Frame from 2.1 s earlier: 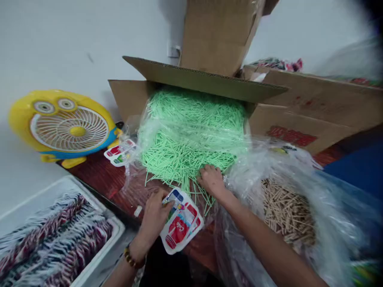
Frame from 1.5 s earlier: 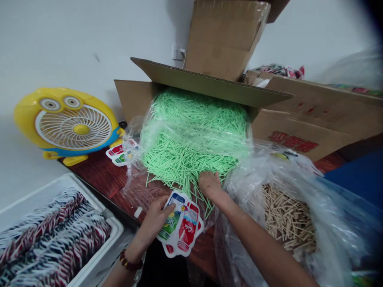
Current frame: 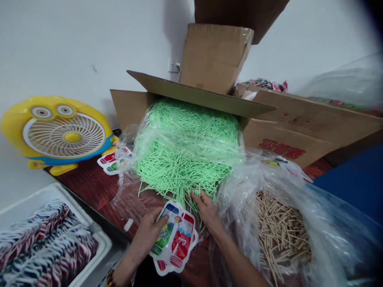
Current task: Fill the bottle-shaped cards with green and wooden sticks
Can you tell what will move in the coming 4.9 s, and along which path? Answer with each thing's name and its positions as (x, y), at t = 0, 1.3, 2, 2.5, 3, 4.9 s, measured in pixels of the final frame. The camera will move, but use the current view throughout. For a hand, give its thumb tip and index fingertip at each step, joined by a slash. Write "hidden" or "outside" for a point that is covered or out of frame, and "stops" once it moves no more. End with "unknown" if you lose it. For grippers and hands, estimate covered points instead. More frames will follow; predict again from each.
bottle-shaped cola and lime card: (175, 234) (171, 250) (182, 248) (186, 254) (200, 273) (210, 249)
bunch of green sticks: (196, 192) (197, 195) (200, 208) (196, 209) (223, 216) hidden
left hand: (171, 215)/(171, 219) (170, 224)/(169, 226) (183, 220)/(181, 221) (187, 223)/(182, 233) (196, 233)/(188, 245) unknown
right hand: (195, 193)/(191, 197) (195, 191)/(193, 190) (193, 202)/(194, 206) (195, 214)/(195, 217) (227, 211)/(220, 207) (211, 225)/(205, 219)

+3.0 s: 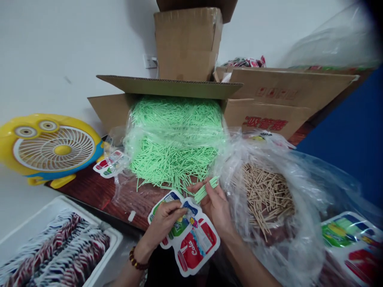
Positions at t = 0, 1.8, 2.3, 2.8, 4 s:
bottle-shaped cola and lime card: (193, 238) (199, 218) stops
right hand: (207, 185)/(203, 183) (196, 199)/(192, 196) (196, 196)/(191, 195) (200, 199)/(197, 198) (198, 202)/(197, 200)

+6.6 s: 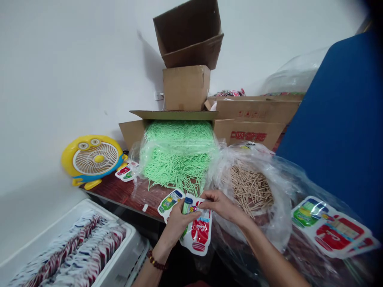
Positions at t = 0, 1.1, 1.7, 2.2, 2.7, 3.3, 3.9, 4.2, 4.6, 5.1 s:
bottle-shaped cola and lime card: (196, 224) (209, 238) (208, 237) (208, 237) (206, 237) (207, 236) (207, 235) (209, 237) (210, 237) (219, 244)
left hand: (201, 212)/(197, 203) (213, 226)/(210, 228) (211, 227)/(208, 224) (213, 228)/(208, 226) (211, 226)/(208, 222) (211, 225)/(207, 223) (210, 223)/(207, 222) (212, 223)/(210, 223) (213, 226)/(210, 223) (223, 232)/(221, 234)
right hand: (199, 206)/(202, 207) (243, 205)/(245, 206) (263, 199)/(261, 197) (264, 201)/(259, 199) (260, 202)/(257, 201) (256, 200)/(250, 198) (255, 200)/(251, 199) (251, 201)/(248, 203) (252, 198)/(250, 200) (263, 196)/(261, 195)

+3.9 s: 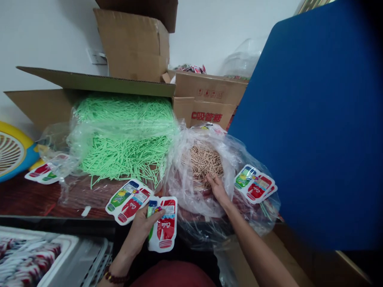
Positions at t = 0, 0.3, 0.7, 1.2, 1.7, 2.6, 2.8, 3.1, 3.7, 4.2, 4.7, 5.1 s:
bottle-shaped cola and lime card: (162, 223) (164, 225) (166, 224) (174, 229) (179, 231) (175, 211) (176, 206) (176, 204) (173, 205) (211, 187) (251, 184) (252, 185)
bunch of wooden sticks: (209, 177) (207, 180) (209, 177) (214, 177) (192, 188) (176, 199) (178, 197) (178, 194) (176, 196) (224, 184) hidden hidden
left hand: (166, 210)/(164, 209) (168, 211)/(166, 209) (168, 213)/(166, 210) (177, 216)/(176, 218) (179, 218)/(180, 216) (173, 199)/(174, 198) (174, 197)/(174, 195) (174, 199)/(171, 193) (173, 200)/(172, 195) (177, 199)/(178, 200) (166, 199)/(167, 196) (120, 198)/(118, 193)
right hand: (209, 176)/(206, 176) (206, 178)/(204, 180) (206, 175)/(206, 177) (214, 173)/(213, 172) (192, 184)/(191, 182) (182, 191)/(175, 184) (184, 192)/(181, 182) (176, 203)/(175, 194) (177, 203)/(177, 199) (222, 188)/(220, 182) (257, 182)/(258, 182) (261, 179)/(267, 175)

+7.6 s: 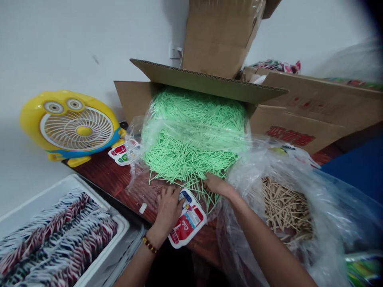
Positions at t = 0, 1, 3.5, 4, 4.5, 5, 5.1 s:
bottle-shaped cola and lime card: (187, 218) (184, 214) (229, 284) (230, 271) (229, 242) (229, 237) (233, 241)
bunch of green sticks: hidden (208, 179) hidden (232, 221) (217, 224) (219, 222) (219, 221)
left hand: (182, 198)/(183, 189) (178, 190)/(178, 194) (212, 231)/(206, 248) (213, 225)/(209, 235) (214, 218)/(215, 217) (222, 232)/(220, 222) (222, 231)/(221, 225)

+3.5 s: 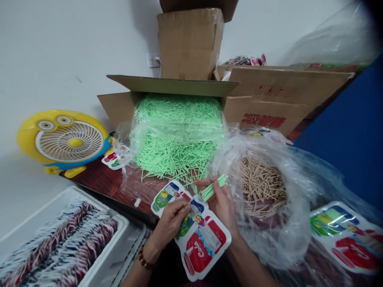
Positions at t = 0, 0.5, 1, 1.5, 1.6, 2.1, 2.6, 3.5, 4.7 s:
bottle-shaped cola and lime card: (200, 238) (203, 229) (199, 206) (201, 203) (205, 207) (208, 207) (211, 222) (234, 234) (223, 230)
bunch of green sticks: hidden (201, 192) (193, 198) (195, 197) (196, 197) (198, 199) hidden hidden hidden
left hand: (190, 205)/(187, 219) (191, 201)/(190, 210) (190, 194)/(193, 194) (197, 204)/(198, 197) (198, 203)/(199, 200) (204, 206)/(203, 198) (219, 213)/(215, 211) (243, 225)/(239, 225) (231, 221)/(226, 224)

